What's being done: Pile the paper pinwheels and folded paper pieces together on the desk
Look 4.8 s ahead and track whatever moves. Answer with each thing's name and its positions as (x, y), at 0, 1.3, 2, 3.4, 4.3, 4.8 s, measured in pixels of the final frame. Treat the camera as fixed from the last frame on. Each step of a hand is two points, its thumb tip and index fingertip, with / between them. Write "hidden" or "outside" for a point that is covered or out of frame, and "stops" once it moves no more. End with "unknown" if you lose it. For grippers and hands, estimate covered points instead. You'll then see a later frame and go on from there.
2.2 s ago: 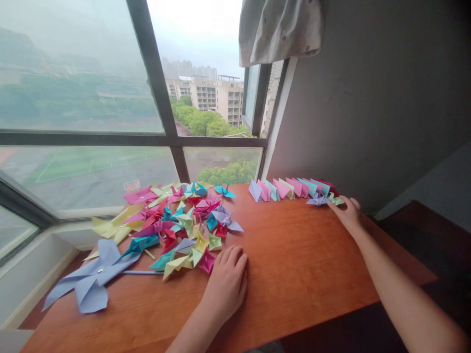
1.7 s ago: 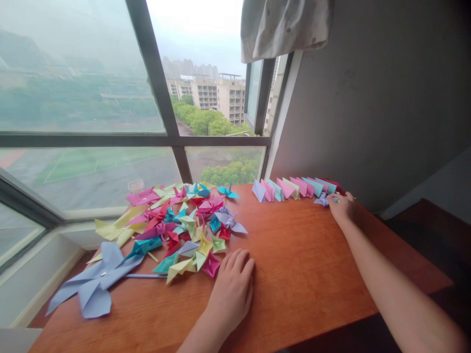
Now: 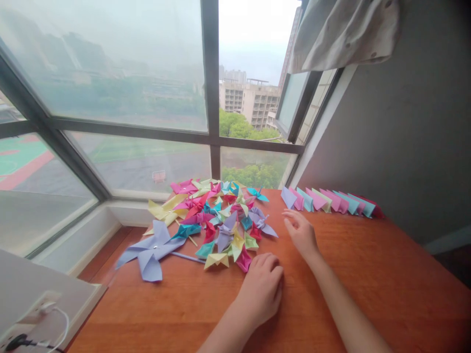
bunch of purple, pink and blue paper planes: (297, 199) (280, 199) (212, 202) stops
bunch of pink and green paper planes: (324, 200) (324, 200) (324, 200) (318, 205) (257, 234) (257, 234)
left hand: (279, 283)/(287, 279) (280, 285)/(286, 280) (279, 286)/(287, 278) (278, 285)/(288, 277) (275, 287)/(285, 288) (286, 276)/(294, 269)
right hand: (286, 219)/(281, 216) (290, 202)/(284, 200) (263, 194)/(264, 188) (328, 209)/(324, 209) (298, 220)/(295, 212) (344, 204)/(351, 204)

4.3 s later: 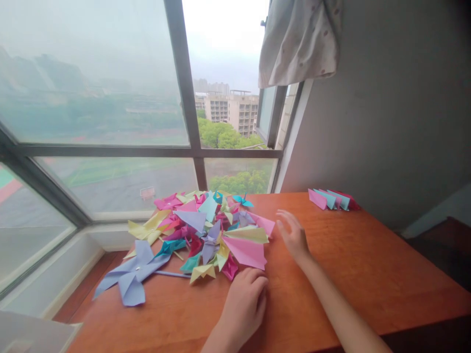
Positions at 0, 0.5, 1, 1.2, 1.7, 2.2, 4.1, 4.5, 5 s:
bunch of pink and blue paper planes: (325, 199) (324, 199) (326, 201) (326, 203) (276, 245) (162, 260) stops
light blue paper plane: (342, 200) (342, 200) (342, 200) (342, 200) (342, 200) (342, 200) (324, 215) (249, 231) (228, 236)
red paper plane: (349, 199) (349, 199) (349, 199) (349, 199) (349, 199) (349, 199) (321, 205) (239, 217) (208, 227)
left hand: (261, 292)/(271, 292) (272, 280)/(279, 272) (257, 285)/(268, 277) (247, 291)/(261, 283) (230, 294)/(236, 276) (146, 306)/(148, 298) unknown
right hand: (280, 223)/(277, 215) (324, 202)/(331, 201) (335, 203)/(335, 210) (339, 209)/(337, 213) (292, 260)/(287, 253) (196, 268)/(186, 261) (335, 216)/(334, 215) (266, 223)/(258, 221) (241, 225)/(232, 226)

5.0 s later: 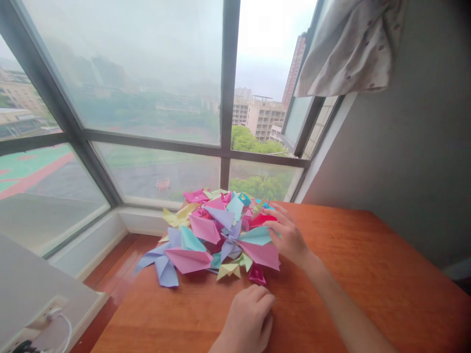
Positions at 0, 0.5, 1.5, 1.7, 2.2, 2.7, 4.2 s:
light blue paper plane: (258, 236) (278, 224) (250, 226) stops
red paper plane: (261, 221) (261, 221) (261, 221) (268, 222) (271, 228) (280, 213) (248, 209)
right hand: (271, 228)/(262, 227) (295, 224)/(288, 221) (270, 225)/(264, 219) (278, 224)/(272, 221) (282, 226)/(277, 226) (297, 215)/(291, 213) (305, 232)/(301, 228)

